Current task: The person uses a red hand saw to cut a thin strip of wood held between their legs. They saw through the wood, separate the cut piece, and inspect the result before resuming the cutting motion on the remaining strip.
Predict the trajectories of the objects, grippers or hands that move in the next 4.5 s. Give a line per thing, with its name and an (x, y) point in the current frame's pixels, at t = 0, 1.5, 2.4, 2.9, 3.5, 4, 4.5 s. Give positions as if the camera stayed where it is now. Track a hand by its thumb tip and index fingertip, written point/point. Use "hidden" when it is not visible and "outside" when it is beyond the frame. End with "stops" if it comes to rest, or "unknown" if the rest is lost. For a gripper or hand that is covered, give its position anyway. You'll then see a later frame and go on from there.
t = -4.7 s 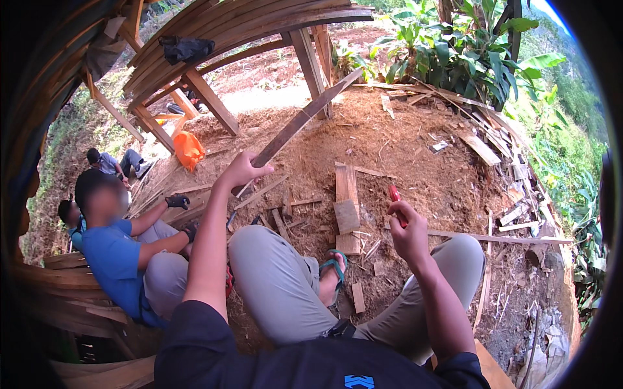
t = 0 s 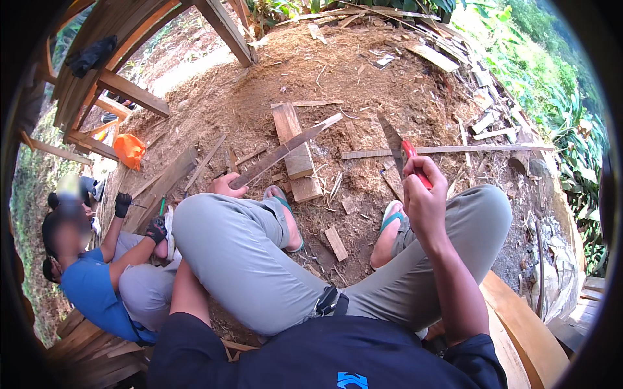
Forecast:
red-handled hand saw: (405, 154) (408, 139) (417, 134) (394, 130) (373, 147) (346, 172) (344, 183)
thin wood strip: hidden (285, 151) (295, 126) (308, 143) (319, 152) stops
right hand: (410, 177)/(405, 171) (416, 179)/(414, 168) (432, 162)/(434, 153) (418, 164)/(420, 154) (391, 187)/(387, 176) (365, 214)/(358, 206) (365, 226)/(357, 218)

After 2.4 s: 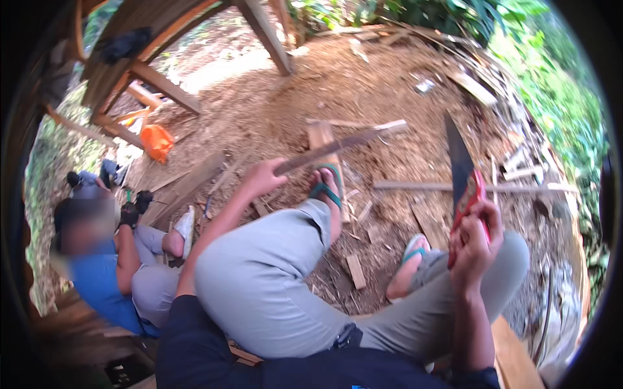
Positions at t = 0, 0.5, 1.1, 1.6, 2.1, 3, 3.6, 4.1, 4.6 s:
red-handled hand saw: (464, 187) (443, 178) (419, 192) (388, 212) (383, 223) (375, 218) (371, 211) stops
thin wood strip: (336, 146) (345, 165) (354, 174) (356, 169) (352, 170) (352, 166) (352, 169) stops
left hand: (286, 175)/(286, 160) (298, 179)/(303, 168) (298, 190)/(306, 182) (301, 190)/(307, 182) (299, 190)/(305, 182) (310, 190)/(304, 189) (307, 185)/(306, 179) (300, 184)/(306, 177) (301, 183)/(307, 176)
right hand: (473, 218)/(477, 210) (460, 218)/(463, 209) (429, 236)/(428, 225) (398, 259)/(394, 250) (396, 270)/(390, 262) (390, 266)/(383, 258) (381, 258)/(376, 248) (382, 233)/(379, 215) (380, 229)/(378, 217)

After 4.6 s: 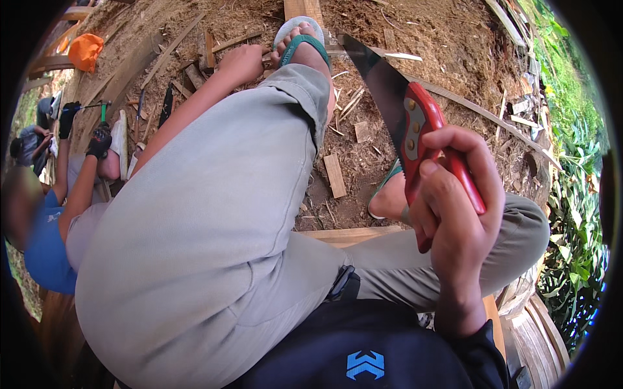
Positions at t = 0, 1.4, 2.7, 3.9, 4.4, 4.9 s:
red-handled hand saw: (409, 117) (402, 96) (424, 137) (404, 90) (378, 73) (376, 69)
left hand: (261, 62)/(269, 52) (261, 65)/(269, 54) (258, 65)/(270, 53) (261, 64)/(272, 51) (271, 65)/(273, 52) (276, 66)/(274, 52)
right hand: (427, 163)/(424, 139) (432, 139)/(431, 130) (460, 228)/(462, 212) (436, 137)/(433, 128) (395, 118)/(396, 112) (395, 103)/(393, 100)

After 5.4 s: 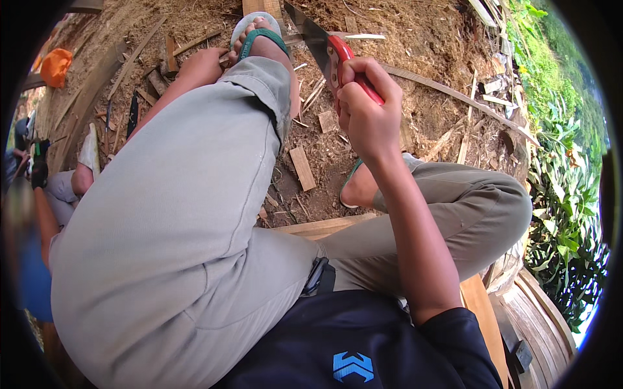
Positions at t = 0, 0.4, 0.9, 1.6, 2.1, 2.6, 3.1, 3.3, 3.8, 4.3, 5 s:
red-handled hand saw: (329, 53) (325, 50) (334, 51) (344, 90) (364, 114) (344, 96) (470, 158) (501, 175) (442, 55) (298, 8) (301, 22)
thin wood strip: (295, 38) (294, 35) (295, 38) (301, 37) (301, 34) (294, 34) (292, 38) (287, 32) (213, 27) (194, 80) (146, 75)
left hand: (230, 62)/(226, 52) (228, 63)/(231, 50) (226, 63)/(230, 50) (227, 63)/(234, 51) (235, 63)/(235, 50) (242, 56)/(231, 57) (233, 61)/(227, 54) (232, 60)/(227, 49) (194, 62)/(187, 50) (196, 113)/(193, 110) (157, 95)/(160, 90)
right hand: (349, 87)/(344, 81) (333, 89)/(330, 82) (342, 90)/(338, 82) (370, 146)/(364, 131) (374, 180)/(370, 170) (357, 154)/(353, 147) (443, 241)/(443, 237) (463, 233)/(464, 233) (427, 166)/(420, 163) (349, 61)/(341, 61) (397, 68)/(410, 64)

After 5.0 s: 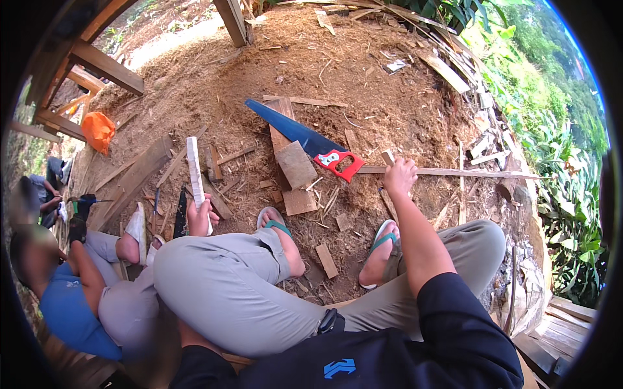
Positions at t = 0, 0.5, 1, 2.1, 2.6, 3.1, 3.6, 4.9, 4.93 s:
thin wood strip: (197, 180) (186, 65) (346, 25) (348, 83) (350, 80) (352, 74) (358, 70) (350, 112) (348, 111)
short wood strip piece: (389, 159) (396, 112) (374, 59) (366, 87) (367, 89) (376, 84) (379, 81) (365, 114) (364, 113)
left hand: (207, 199)/(208, 195) (177, 106)/(172, 97) (312, 58)/(309, 58) (321, 136)/(307, 102) (323, 138)/(311, 102) (316, 135)/(313, 97) (322, 136)/(317, 97) (321, 166)/(319, 129) (320, 165)/(319, 130)
right hand: (391, 166)/(400, 160) (394, 119)/(407, 106) (391, 30)/(383, 32) (364, 67)/(359, 65) (367, 71)/(398, 50) (361, 88)/(423, 38) (370, 84)/(426, 34) (368, 88)/(395, 71) (369, 87)/(395, 70)

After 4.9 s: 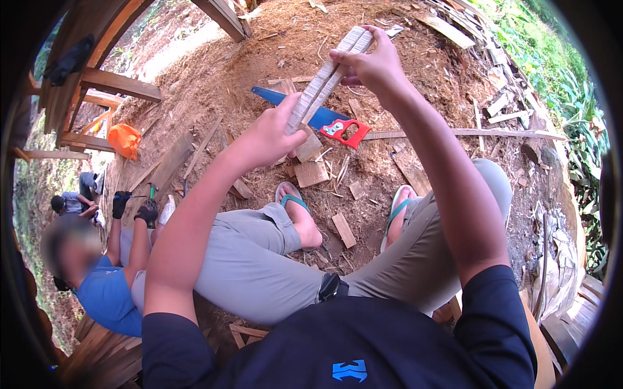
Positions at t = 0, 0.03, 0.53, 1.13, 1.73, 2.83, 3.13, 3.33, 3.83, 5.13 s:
thin wood strip: (324, 78) (323, 78) (328, 63) (325, 65) (320, 63) (326, 59) (324, 65) (323, 64) (322, 53) (324, 53)
short wood strip piece: (337, 76) (336, 76) (349, 59) (344, 63) (341, 59) (344, 59) (345, 64) (345, 64) (346, 54) (347, 52)
left hand: (305, 132)/(301, 100) (304, 131)/(301, 100) (304, 103)/(293, 90) (301, 101)/(295, 95) (297, 92)/(292, 96) (294, 102)/(289, 94) (296, 108)/(291, 97) (294, 106)/(290, 94) (295, 100)/(284, 89) (298, 99)/(289, 81)
right hand: (334, 52)/(364, 31) (335, 51)/(365, 30) (353, 38)/(385, 27) (352, 41)/(376, 36) (354, 30)/(367, 28) (348, 34)/(377, 24) (349, 35)/(357, 41) (351, 34)/(377, 31) (348, 24)/(390, 11) (351, 24)/(388, 9)

